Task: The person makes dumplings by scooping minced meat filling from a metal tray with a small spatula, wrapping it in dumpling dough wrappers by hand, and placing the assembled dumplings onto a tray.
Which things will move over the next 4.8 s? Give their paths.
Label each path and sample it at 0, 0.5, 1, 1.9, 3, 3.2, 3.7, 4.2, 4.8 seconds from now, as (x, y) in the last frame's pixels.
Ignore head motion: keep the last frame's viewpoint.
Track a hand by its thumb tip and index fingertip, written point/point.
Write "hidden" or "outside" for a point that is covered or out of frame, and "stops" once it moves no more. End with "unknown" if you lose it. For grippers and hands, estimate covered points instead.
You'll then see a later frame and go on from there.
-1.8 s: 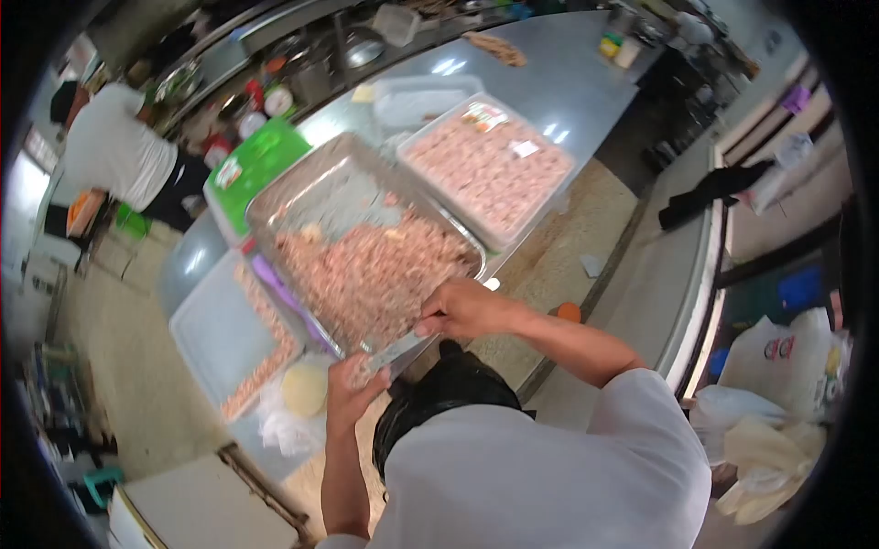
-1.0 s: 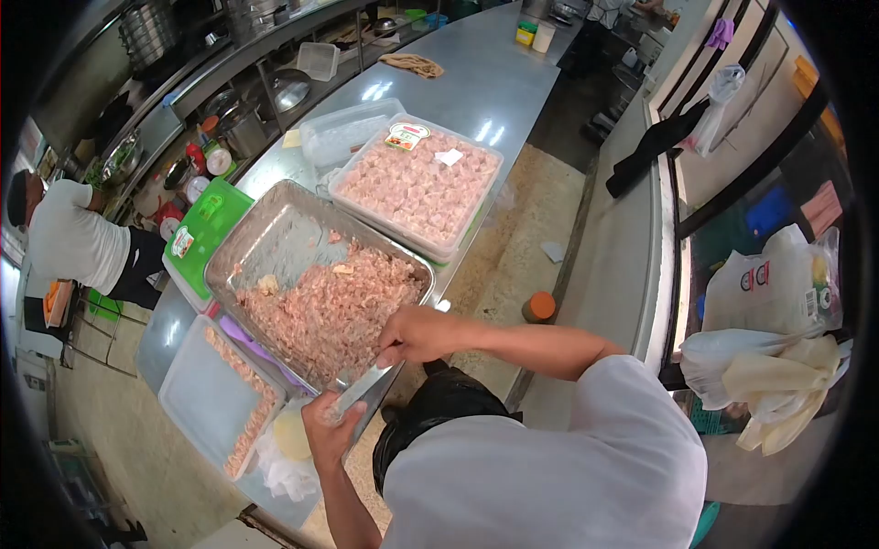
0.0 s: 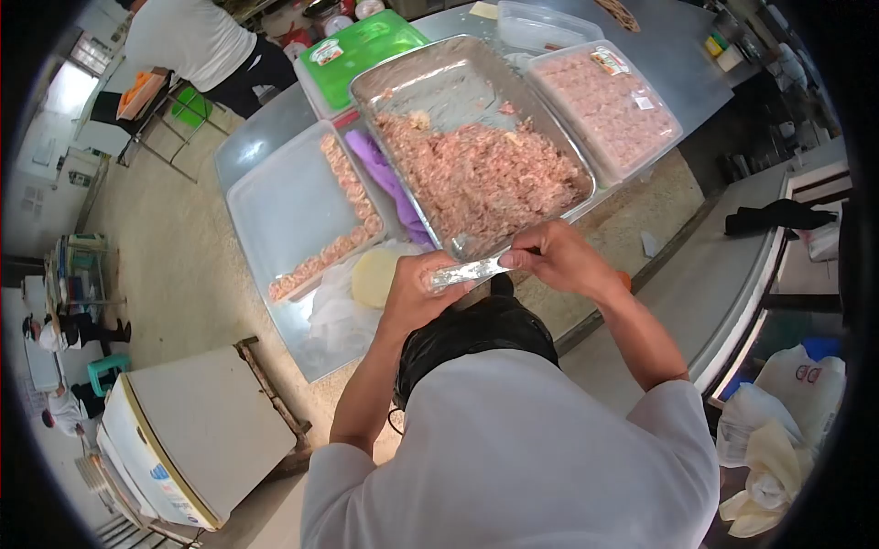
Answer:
small metal spatula: (474, 270) (449, 283) (456, 249) (501, 226) stops
dumpling (round wrapper with meat filling): (431, 280) (414, 290) (402, 273) (309, 142) (330, 127) stops
left hand: (473, 286)/(460, 278) (449, 298)/(438, 291) (437, 290)/(419, 266) (314, 150)/(318, 136) (317, 136)/(310, 137) (317, 138)/(310, 139) (314, 136)/(316, 137) (326, 139)/(317, 139) (320, 170)/(319, 166)
right hand: (506, 261)/(518, 260) (479, 270)/(500, 268) (487, 237)/(513, 245) (519, 228)/(519, 251) stops

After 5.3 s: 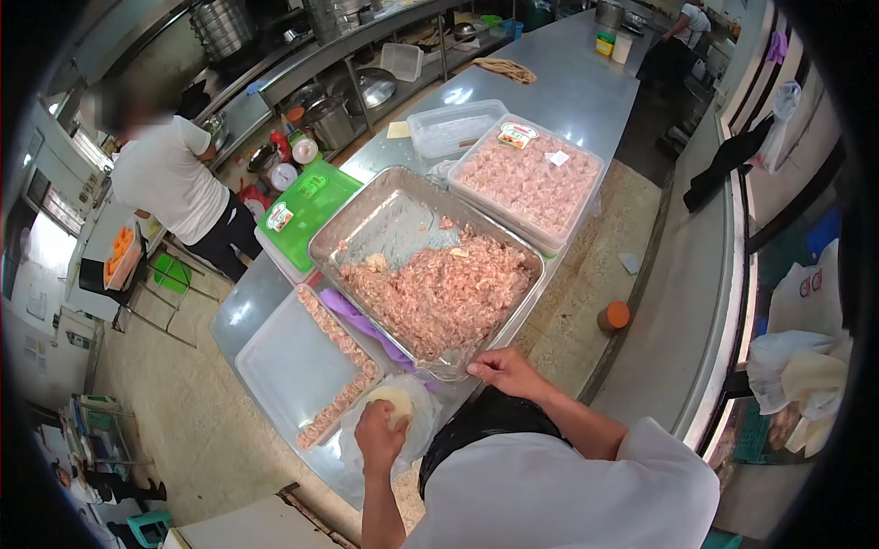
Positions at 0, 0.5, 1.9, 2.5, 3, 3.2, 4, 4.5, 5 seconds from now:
small metal spatula: (448, 368) (433, 392) (492, 321) (470, 352) (445, 368) (454, 347) (438, 366) (454, 295) (447, 324)
dumpling (round wrapper with meat filling): hidden (388, 416) (390, 417) (395, 410) (407, 363) (398, 371) (405, 370) (407, 350) (413, 334)
left hand: (400, 416)/(391, 411) (370, 408)/(374, 410) (373, 417)/(372, 399) (379, 413)/(381, 391) (390, 364)/(391, 347) (384, 372)/(382, 358) (371, 380)/(385, 358) (379, 357)/(389, 337) (387, 336)/(400, 318)
right hand: (470, 369)/(475, 377) (453, 399)/(459, 398) (528, 317)/(513, 317) (486, 343)/(492, 341) (479, 373)/(463, 361) (489, 341)/(473, 338) (472, 365)/(454, 356) (484, 305)/(471, 295) (484, 324)/(468, 313)

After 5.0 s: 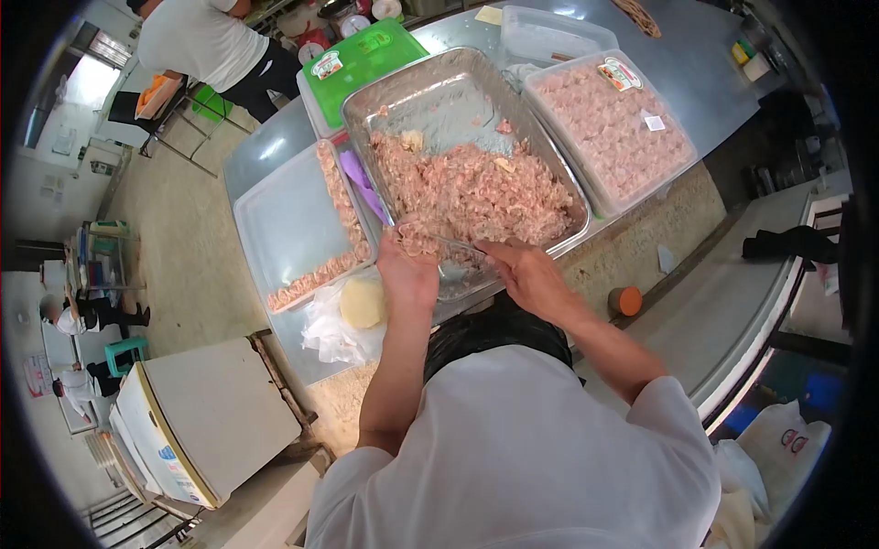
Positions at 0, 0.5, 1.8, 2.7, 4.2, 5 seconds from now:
small metal spatula: (457, 243) (475, 230) (463, 287) (464, 284) (430, 310) (412, 308)
dumpling (round wrapper with meat filling): (418, 237) (412, 242) (434, 302) (426, 297) (393, 323) (377, 311)
left hand: (388, 228)/(410, 214) (373, 235)/(401, 220) (465, 313)/(452, 307) (460, 305)/(446, 292) (423, 326)/(413, 323) (399, 320)/(395, 300)
right hand: (497, 260)/(485, 241) (528, 249)/(513, 235) (493, 268)/(507, 265) (491, 272)/(508, 274) (457, 297)/(476, 295) (438, 300)/(461, 304)

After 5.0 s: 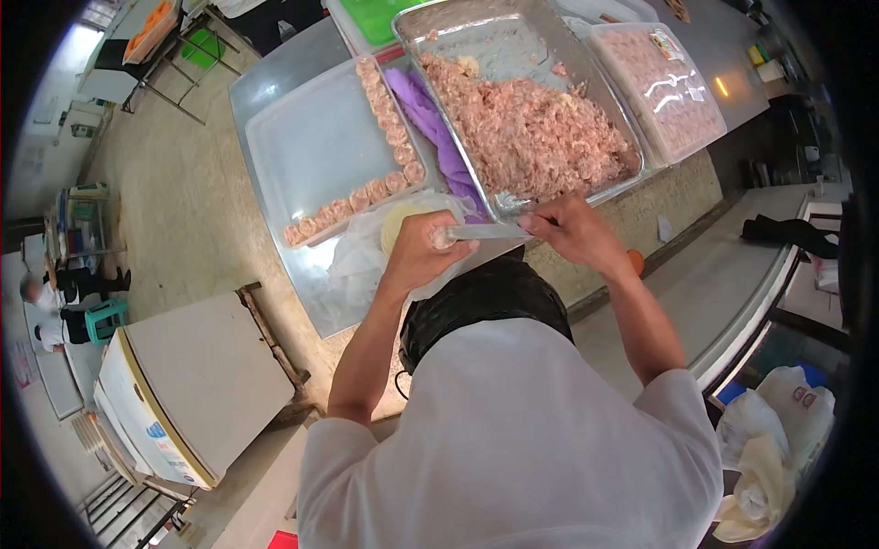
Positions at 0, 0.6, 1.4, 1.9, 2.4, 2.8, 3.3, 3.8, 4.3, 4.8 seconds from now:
small metal spatula: (490, 232) (520, 250) (528, 238) (567, 202) (604, 180) (582, 193) (520, 191) (549, 185) (538, 174) (543, 187)
dumpling (round wrapper with meat filling): (441, 237) (384, 163) stops
dumpling (round wrapper with meat filling): hidden hidden hidden (353, 220) (399, 236) (428, 243) (493, 181) (460, 176) (436, 210) (454, 197)
left hand: (468, 248)/(462, 226) (382, 177)/(389, 152) (389, 177)/(388, 165) (327, 215)/(338, 205) (389, 231)/(390, 206) (418, 237)/(415, 213) (459, 179)/(473, 157) (427, 167)/(448, 153) (398, 207)/(418, 191) (412, 195)/(437, 177)
right hand: (525, 223)/(545, 230) (550, 251)/(559, 264) (556, 255)/(557, 251) (593, 222)/(584, 207) (644, 197)/(633, 194) (614, 193)/(608, 195) (559, 216)/(545, 199) (596, 198)/(581, 185) (575, 187)/(566, 183) (587, 201)/(574, 195)

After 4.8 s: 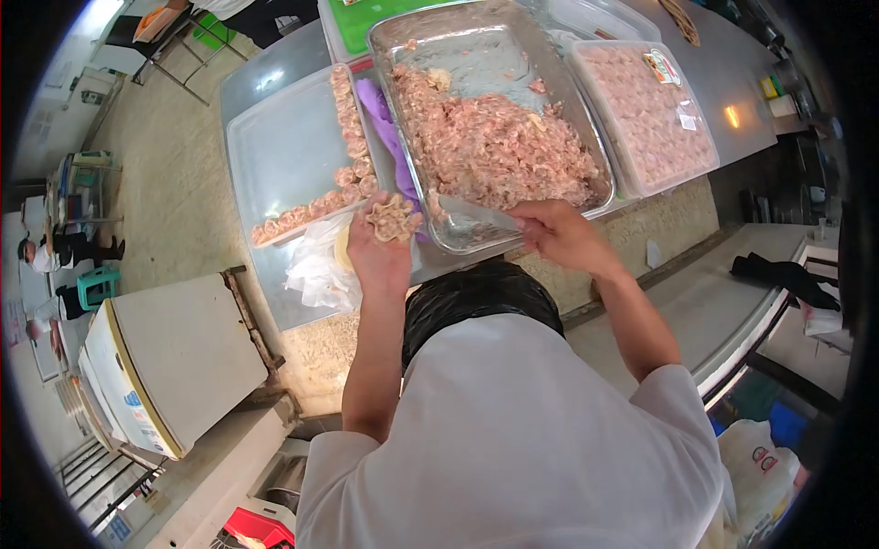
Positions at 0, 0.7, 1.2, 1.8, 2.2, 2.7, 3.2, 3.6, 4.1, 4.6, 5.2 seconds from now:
small metal spatula: (483, 214) (476, 217) (468, 218) (452, 225) (462, 192) (447, 222) (499, 252) (496, 251) (503, 233) (479, 252) (470, 211)
dumpling (round wrapper with meat filling): (394, 217) (388, 219) (404, 214) (407, 208) (383, 225) (411, 212) (458, 270) (443, 263) (434, 257) (433, 263) (399, 260)
left hand: (354, 213)/(380, 197) (352, 211)/(372, 200) (370, 205)/(394, 191) (367, 199)/(388, 188) (352, 212)/(370, 199) (371, 199)/(393, 192) (481, 307)/(483, 268) (482, 282)/(476, 270) (477, 269)/(459, 254) (471, 270)/(453, 260) (434, 262)/(422, 262)
right hand: (529, 232)/(516, 225) (516, 228)/(509, 222) (518, 237)/(504, 227) (502, 247)/(485, 224) (500, 212)/(492, 205) (490, 243)/(474, 222) (540, 234)/(547, 229) (539, 238)/(547, 234) (544, 222)/(560, 228) (519, 239)/(533, 234) (501, 221)/(501, 221)

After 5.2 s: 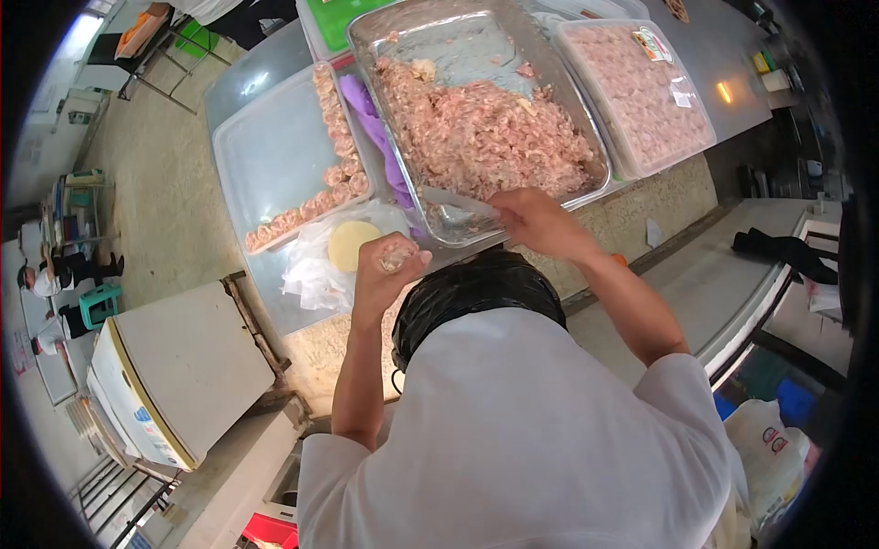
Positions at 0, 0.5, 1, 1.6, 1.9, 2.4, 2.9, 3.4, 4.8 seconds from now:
small metal spatula: (463, 203) (464, 237) (467, 239) (455, 234) (427, 234) (464, 236) (446, 268) (433, 254) (356, 218)
dumpling (round wrapper with meat filling): (393, 258) (415, 251) (409, 262) (393, 261) (380, 259) (333, 232) (314, 183) stops
left hand: (430, 258)/(417, 259) (457, 266)/(444, 240) (446, 263)/(431, 256) (434, 274)/(415, 254) (416, 274)/(400, 256) (335, 253)/(341, 214) (305, 196)/(317, 171) (354, 246)/(351, 237) (334, 236)/(335, 239)
right hand: (496, 211)/(496, 211) (508, 219)/(520, 221) (505, 222)/(519, 218) (492, 219)/(519, 221) (463, 222)/(493, 227) (496, 240)/(509, 258) (477, 272)/(492, 288) (456, 282)/(457, 272) (372, 254)/(375, 253)

